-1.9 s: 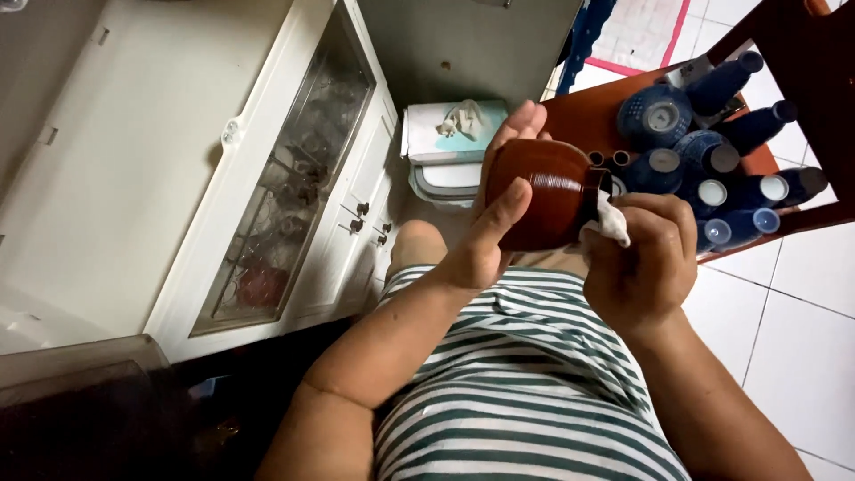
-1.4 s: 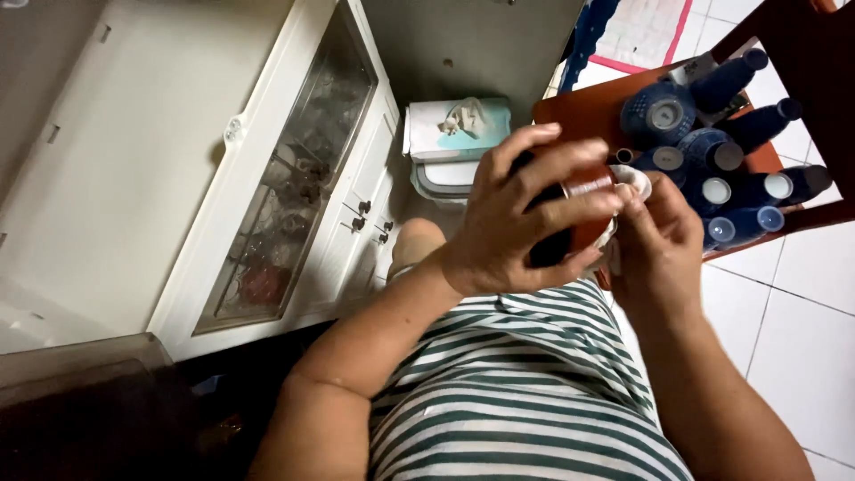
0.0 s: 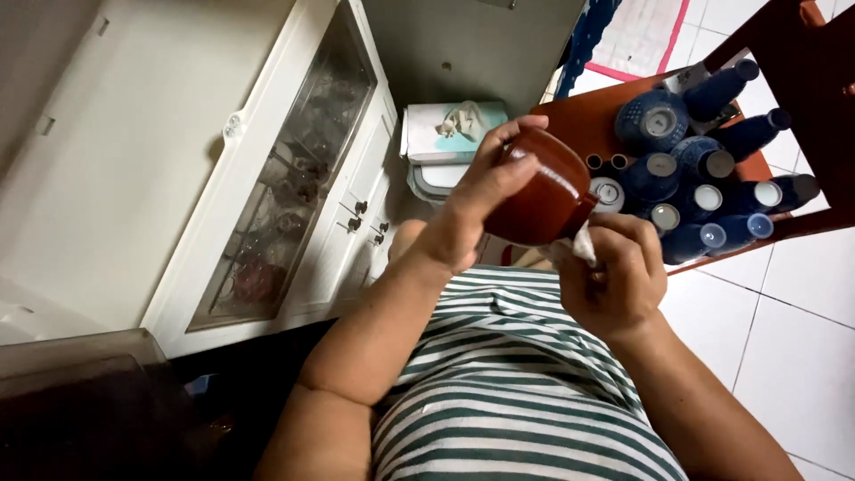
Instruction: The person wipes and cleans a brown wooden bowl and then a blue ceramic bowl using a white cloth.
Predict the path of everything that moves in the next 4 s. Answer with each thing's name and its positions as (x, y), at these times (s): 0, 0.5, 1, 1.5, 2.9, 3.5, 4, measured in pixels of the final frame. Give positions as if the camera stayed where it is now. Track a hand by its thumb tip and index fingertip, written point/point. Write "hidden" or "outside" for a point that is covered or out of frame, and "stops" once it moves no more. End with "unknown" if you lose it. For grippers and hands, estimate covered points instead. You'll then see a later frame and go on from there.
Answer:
brown wooden bowl: (538, 190) (557, 204) (520, 182) (523, 182) (511, 204) (507, 185) (499, 177)
white cloth: (583, 244) (604, 248) (642, 213) (609, 191) (568, 199) (569, 225) (607, 214)
left hand: (520, 168)/(541, 121) (580, 255)/(556, 156) (463, 153)/(517, 125) (489, 182)/(503, 126) (474, 155)/(541, 162) (482, 170)/(492, 128) (465, 182)/(478, 115)
right hand: (561, 239)/(585, 235) (631, 196)/(616, 208) (710, 183)/(651, 172) (646, 178)/(647, 173) (578, 221)/(577, 216) (577, 224)/(567, 213) (624, 207)/(602, 186)

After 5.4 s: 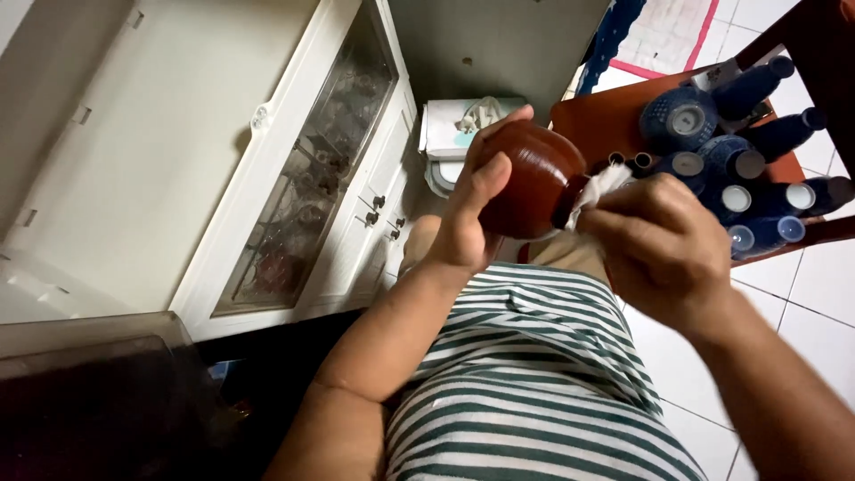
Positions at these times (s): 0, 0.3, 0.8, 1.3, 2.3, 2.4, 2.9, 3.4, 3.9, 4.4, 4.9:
brown wooden bowl: (528, 179) (537, 197) (544, 177) (552, 185) (537, 179) (540, 178) (548, 183) (565, 181) (584, 211) (569, 201) (573, 203)
white cloth: (598, 190) (606, 165) (602, 247) (625, 250) (653, 196) (644, 197) (615, 199) (627, 174) (584, 142) (589, 175) (615, 217)
left hand: (498, 171)/(520, 113) (508, 147)/(560, 137) (532, 197)/(519, 115) (554, 250)/(525, 128) (482, 148)/(541, 118) (487, 155)/(536, 117) (529, 192)/(527, 123) (582, 220)/(544, 114) (610, 269)/(559, 113) (605, 270)/(556, 116) (595, 260)/(559, 116)
right hand: (598, 223)/(590, 206) (585, 203)/(587, 192) (597, 223)/(588, 217) (647, 210)/(624, 202) (701, 188)/(699, 184) (686, 187)/(690, 178) (628, 191)/(627, 191) (650, 171)/(662, 179) (608, 159)/(577, 91) (562, 207)/(575, 197) (611, 174)/(642, 126)

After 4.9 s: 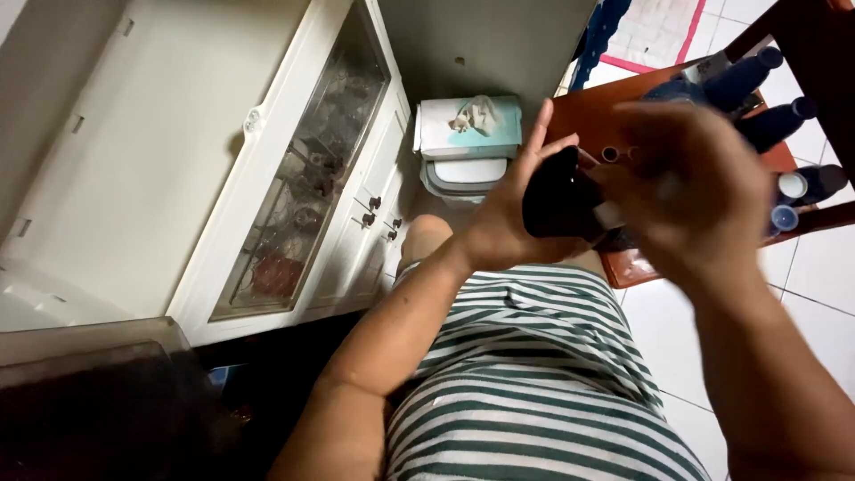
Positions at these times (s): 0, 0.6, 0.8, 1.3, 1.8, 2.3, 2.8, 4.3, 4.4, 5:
brown wooden bowl: (566, 198) (570, 215) (541, 200) (580, 220) (565, 205) (556, 197) (572, 203) (538, 175) (538, 175) (527, 173)
white cloth: (608, 211) (599, 182) (602, 181) (608, 177) (616, 143) (606, 145) (593, 167) (603, 172) (607, 170) (553, 198)
left hand: (589, 255)/(551, 111) (589, 273)/(555, 121) (579, 259)/(551, 120) (588, 247)/(575, 143) (501, 147)/(532, 198) (489, 143)/(528, 162) (536, 155)/(550, 136) (495, 167)/(537, 146) (495, 163)/(540, 143) (486, 158)/(521, 129)
right hand: (604, 168)/(633, 118) (585, 158)/(599, 103) (534, 228)/(540, 135) (621, 155)/(604, 146) (630, 120)/(610, 84) (609, 121)/(586, 84) (614, 138)/(617, 126) (614, 168)/(634, 123) (603, 159)/(626, 132) (577, 213)/(563, 162)

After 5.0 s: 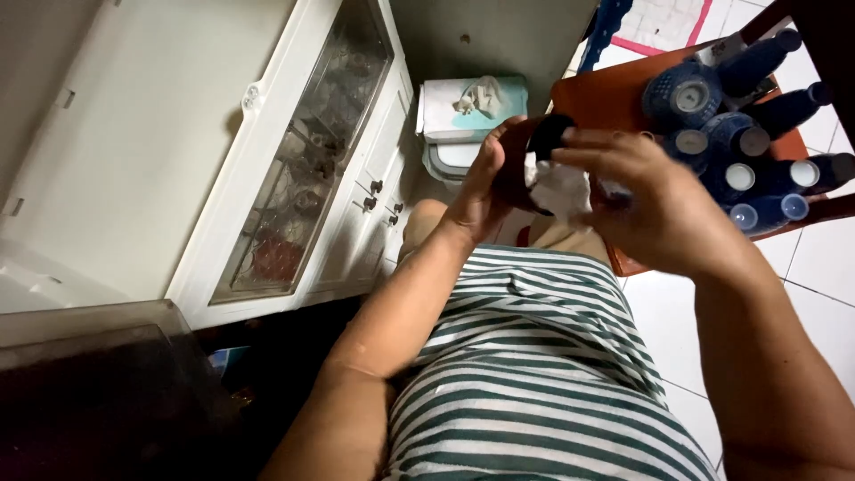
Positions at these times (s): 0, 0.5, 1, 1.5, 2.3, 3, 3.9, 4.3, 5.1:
brown wooden bowl: (532, 162) (535, 162) (536, 159) (545, 158) (545, 150) (542, 145) (547, 137) (542, 142) (529, 131)
white cloth: (558, 187) (554, 176) (552, 159) (555, 204) (533, 216) (543, 191) (584, 162) (535, 196) (522, 200)
left hand: (490, 145)/(526, 116) (493, 140)/(531, 117) (501, 140)/(528, 116) (524, 134)/(537, 112) (515, 108)/(530, 103) (509, 102)/(527, 98) (516, 132)/(535, 92) (508, 123)/(516, 92) (497, 88)/(519, 88)
right hand: (583, 202)/(569, 150) (585, 185)/(580, 145) (564, 180)/(561, 146) (517, 215)/(519, 191) (538, 222)/(520, 188) (511, 212)/(513, 177) (529, 180)/(531, 178) (513, 207)/(518, 167) (529, 218)/(515, 155)

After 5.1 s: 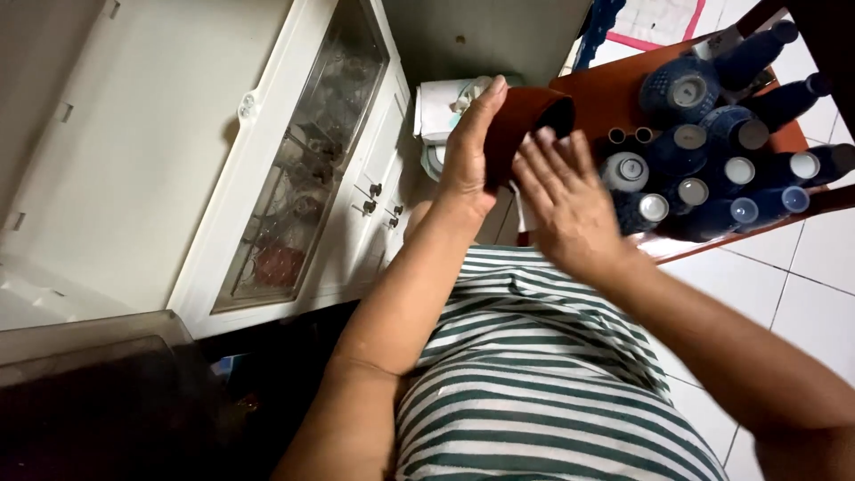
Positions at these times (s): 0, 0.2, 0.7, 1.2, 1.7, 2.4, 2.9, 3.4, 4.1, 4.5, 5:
brown wooden bowl: (526, 131) (528, 132) (534, 134) (540, 122) (541, 131) (527, 139) (531, 149) (541, 121) (539, 140) (537, 123) (507, 142)
white cloth: (521, 200) (528, 194) (530, 203) (569, 165) (565, 190) (550, 184) (542, 209) (593, 158) (542, 189) (584, 161) (563, 148)
left hand: (493, 90)/(515, 88) (493, 90)/(513, 89) (498, 89)/(526, 89) (502, 107)/(511, 89) (502, 103)/(512, 87) (485, 121)/(522, 108) (491, 112)/(532, 108) (522, 142)/(522, 91) (501, 106)/(524, 100) (514, 137)/(517, 91) (464, 103)/(519, 102)
right hand: (528, 218)/(513, 155) (512, 215)/(513, 160) (515, 213)/(522, 162) (521, 175)/(534, 158) (522, 197)/(535, 183) (524, 187)/(533, 162) (531, 211)/(523, 179) (539, 170)/(541, 147) (513, 205)/(524, 173) (532, 179)/(530, 157) (570, 190)/(541, 174)

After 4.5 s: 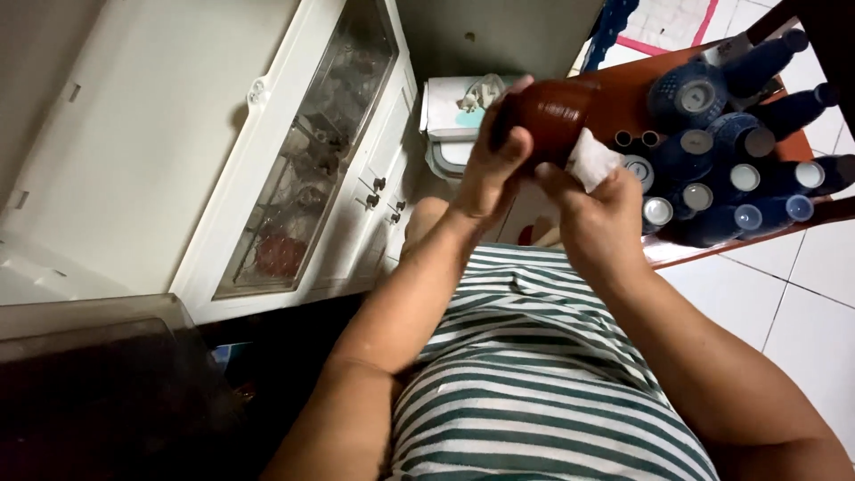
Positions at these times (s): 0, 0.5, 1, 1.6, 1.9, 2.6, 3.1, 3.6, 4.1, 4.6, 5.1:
brown wooden bowl: (545, 122) (514, 140) (519, 130) (531, 133) (559, 160) (567, 156) (570, 161) (555, 155) (529, 145) (543, 149) (535, 144)
white cloth: (590, 160) (570, 147) (635, 132) (591, 119) (621, 128) (601, 157) (594, 169) (574, 176) (655, 146) (543, 187) (508, 219)
left hand: (522, 134)/(525, 89) (472, 99)/(526, 100) (462, 93)/(524, 92) (514, 127)/(503, 100) (558, 188)/(524, 116) (533, 137)/(552, 113) (539, 133)/(558, 120) (523, 131)/(542, 111) (472, 107)/(538, 104) (493, 115)/(544, 120) (488, 107)/(537, 109)
right hand: (537, 177)/(537, 155) (575, 190)/(547, 172) (626, 133)/(638, 116) (566, 145)/(561, 126) (598, 134)/(577, 126) (566, 173)/(565, 132) (558, 178)/(550, 146) (541, 178)/(536, 148) (641, 147)/(656, 133) (544, 219)/(546, 236) (531, 208)/(513, 170)

